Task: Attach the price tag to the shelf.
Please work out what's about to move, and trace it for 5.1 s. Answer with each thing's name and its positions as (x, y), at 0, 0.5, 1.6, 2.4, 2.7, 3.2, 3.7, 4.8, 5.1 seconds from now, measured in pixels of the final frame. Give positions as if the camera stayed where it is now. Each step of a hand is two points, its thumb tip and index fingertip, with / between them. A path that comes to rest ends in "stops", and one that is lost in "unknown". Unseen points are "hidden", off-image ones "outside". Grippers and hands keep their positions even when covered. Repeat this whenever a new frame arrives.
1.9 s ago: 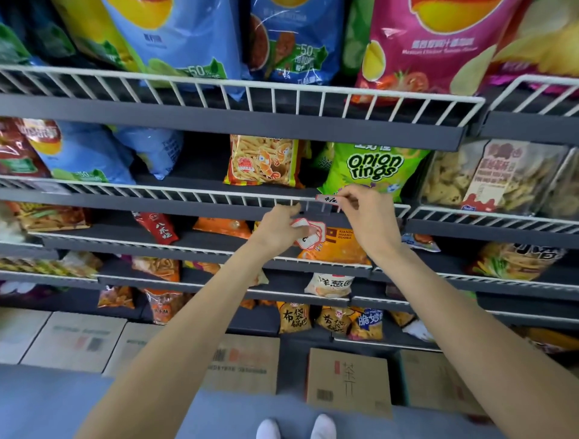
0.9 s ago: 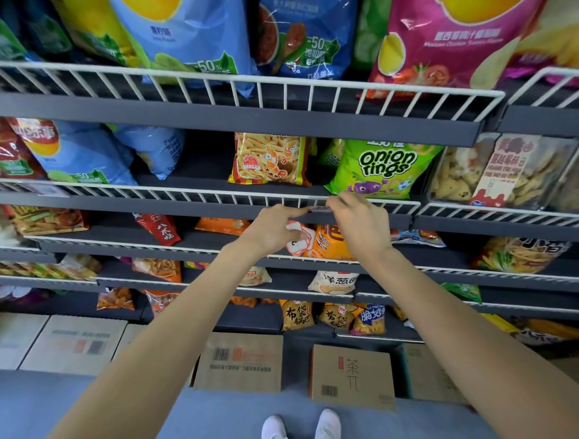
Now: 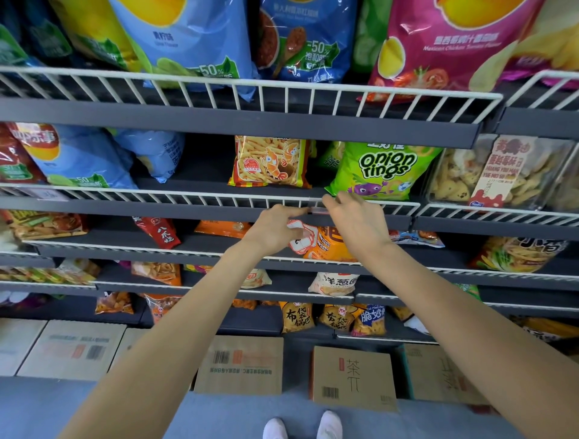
stack of red-bordered price tags: (302, 238) (300, 220) (310, 232) (312, 229) (306, 228) (303, 225) (305, 219) (306, 233) (304, 229)
left hand: (306, 230)/(307, 205) (303, 211)/(298, 201) (315, 225)/(308, 201) (317, 221)/(310, 203) (311, 222)/(309, 203) (305, 217)/(310, 197) (298, 214)/(314, 194) (311, 229)/(310, 207) (305, 222)/(309, 199)
right hand: (348, 215)/(331, 190) (342, 222)/(336, 205) (341, 213)/(332, 191) (341, 214)/(335, 198) (340, 215)/(335, 197) (345, 220)/(338, 200) (347, 224)/(336, 202) (338, 215)/(333, 198) (336, 213)/(332, 198)

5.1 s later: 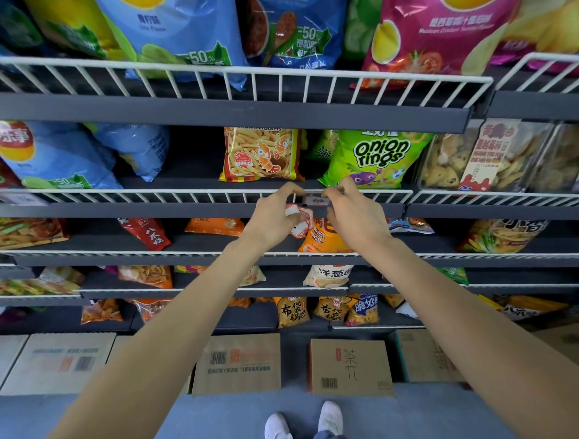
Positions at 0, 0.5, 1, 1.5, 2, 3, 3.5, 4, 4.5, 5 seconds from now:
stack of red-bordered price tags: (300, 222) (301, 225) (305, 215) (309, 204) (440, 205) outside outside outside outside outside
left hand: (302, 215)/(304, 192) (298, 215)/(311, 188) (274, 220)/(312, 180) (311, 197)/(305, 193) (450, 199)/(437, 194) outside outside outside outside outside
right hand: (332, 204)/(326, 190) (337, 205)/(331, 190) (341, 211)/(337, 195) (329, 192)/(325, 190) (461, 202)/(463, 199) outside outside outside outside outside

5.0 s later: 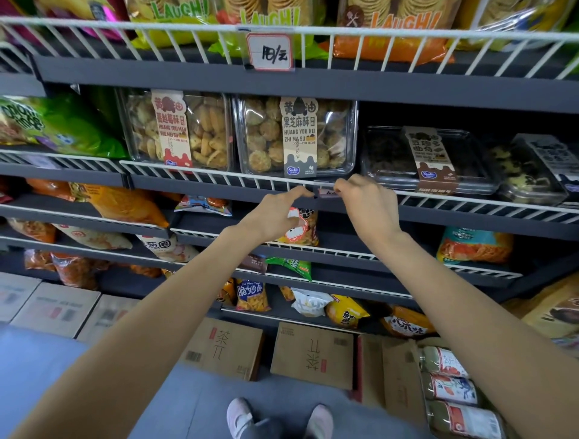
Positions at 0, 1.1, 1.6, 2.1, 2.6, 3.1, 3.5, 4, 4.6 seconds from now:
stack of red-bordered price tags: (294, 226) hidden hidden (310, 217) (308, 218) (306, 216) hidden hidden hidden
left hand: (302, 219)/(310, 193) (300, 207)/(325, 181) (294, 211)/(328, 181) (300, 204)/(318, 186) (315, 210)/(324, 187) (308, 203)/(321, 181) (297, 202)/(333, 173) (288, 208)/(325, 176) (293, 210)/(322, 180)
right hand: (356, 209)/(345, 196) (341, 183)/(341, 181) (341, 185)/(342, 181) (341, 200)/(347, 188) (346, 199)/(349, 194) (353, 216)/(347, 203) (343, 199)/(347, 200) (347, 197)/(354, 185) (346, 187)/(347, 179)

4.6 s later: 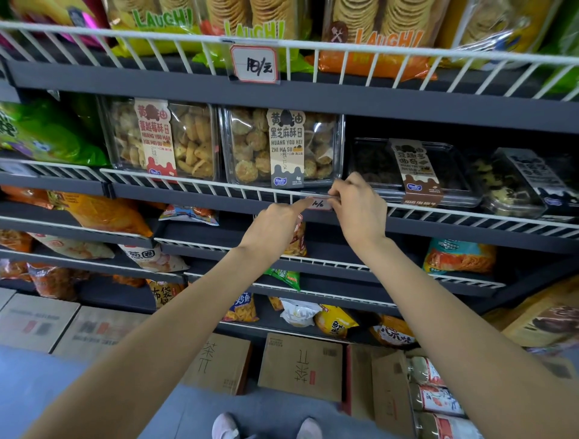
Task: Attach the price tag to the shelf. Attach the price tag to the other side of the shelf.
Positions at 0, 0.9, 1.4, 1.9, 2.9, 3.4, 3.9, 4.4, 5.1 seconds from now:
stack of red-bordered price tags: hidden (297, 232) (305, 216) (373, 189) hidden hidden hidden hidden hidden
left hand: (280, 221)/(309, 191) (294, 219)/(312, 192) (309, 205)/(304, 204) (387, 168)/(383, 174) unknown
right hand: (333, 198)/(334, 190) (328, 211)/(332, 204) (328, 210)/(323, 207) (391, 185)/(387, 184) unknown

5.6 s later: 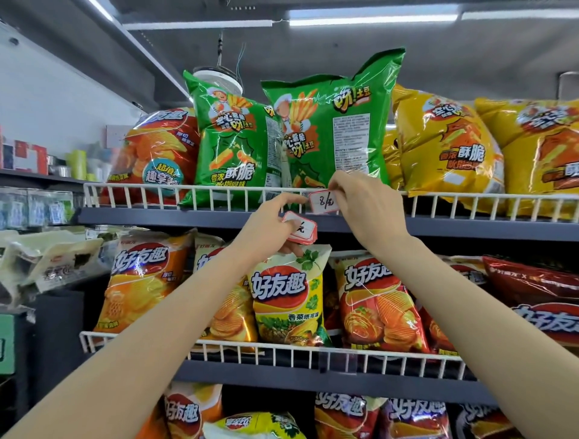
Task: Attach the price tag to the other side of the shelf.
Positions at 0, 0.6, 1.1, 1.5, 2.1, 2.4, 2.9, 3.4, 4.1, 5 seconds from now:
stack of red-bordered price tags: (301, 228) (301, 228) (305, 219) (310, 225) (437, 235) (558, 232) outside outside outside outside
left hand: (298, 219)/(310, 199) (297, 218)/(309, 197) (298, 208)/(306, 193) (302, 215)/(308, 218) (439, 223)/(428, 232) (553, 221)/(552, 229) outside outside outside outside
right hand: (336, 185)/(334, 186) (336, 192)/(336, 188) (338, 198)/(338, 196) (342, 222)/(337, 199) (459, 231)/(456, 229) outside outside outside outside outside

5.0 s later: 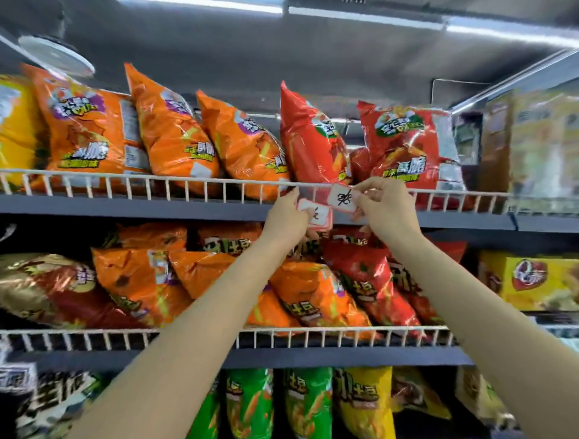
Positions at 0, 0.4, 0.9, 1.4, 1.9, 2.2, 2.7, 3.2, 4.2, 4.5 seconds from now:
stack of red-bordered price tags: (314, 215) (307, 220) (300, 226) (299, 226) (299, 227) (299, 226) (299, 227) (300, 224) (364, 231) (497, 250)
handwritten red-bordered price tag: (344, 198) (341, 187) (331, 176) (330, 169) (318, 179) (319, 186) (315, 197) stops
left hand: (313, 209)/(304, 191) (302, 215)/(299, 190) (297, 219)/(301, 193) (296, 217)/(300, 191) (296, 219)/(300, 191) (297, 218)/(299, 191) (297, 219)/(298, 189) (297, 215)/(298, 187) (358, 223)/(364, 220) (493, 242)/(489, 240)
right hand: (356, 191)/(352, 191) (355, 180)/(348, 180) (346, 171)/(339, 161) (339, 162)/(341, 157) (327, 177)/(314, 166) (327, 175)/(317, 168) (330, 178)/(319, 178) (329, 186)/(319, 179) (388, 225)/(372, 228) (520, 247)/(521, 251)

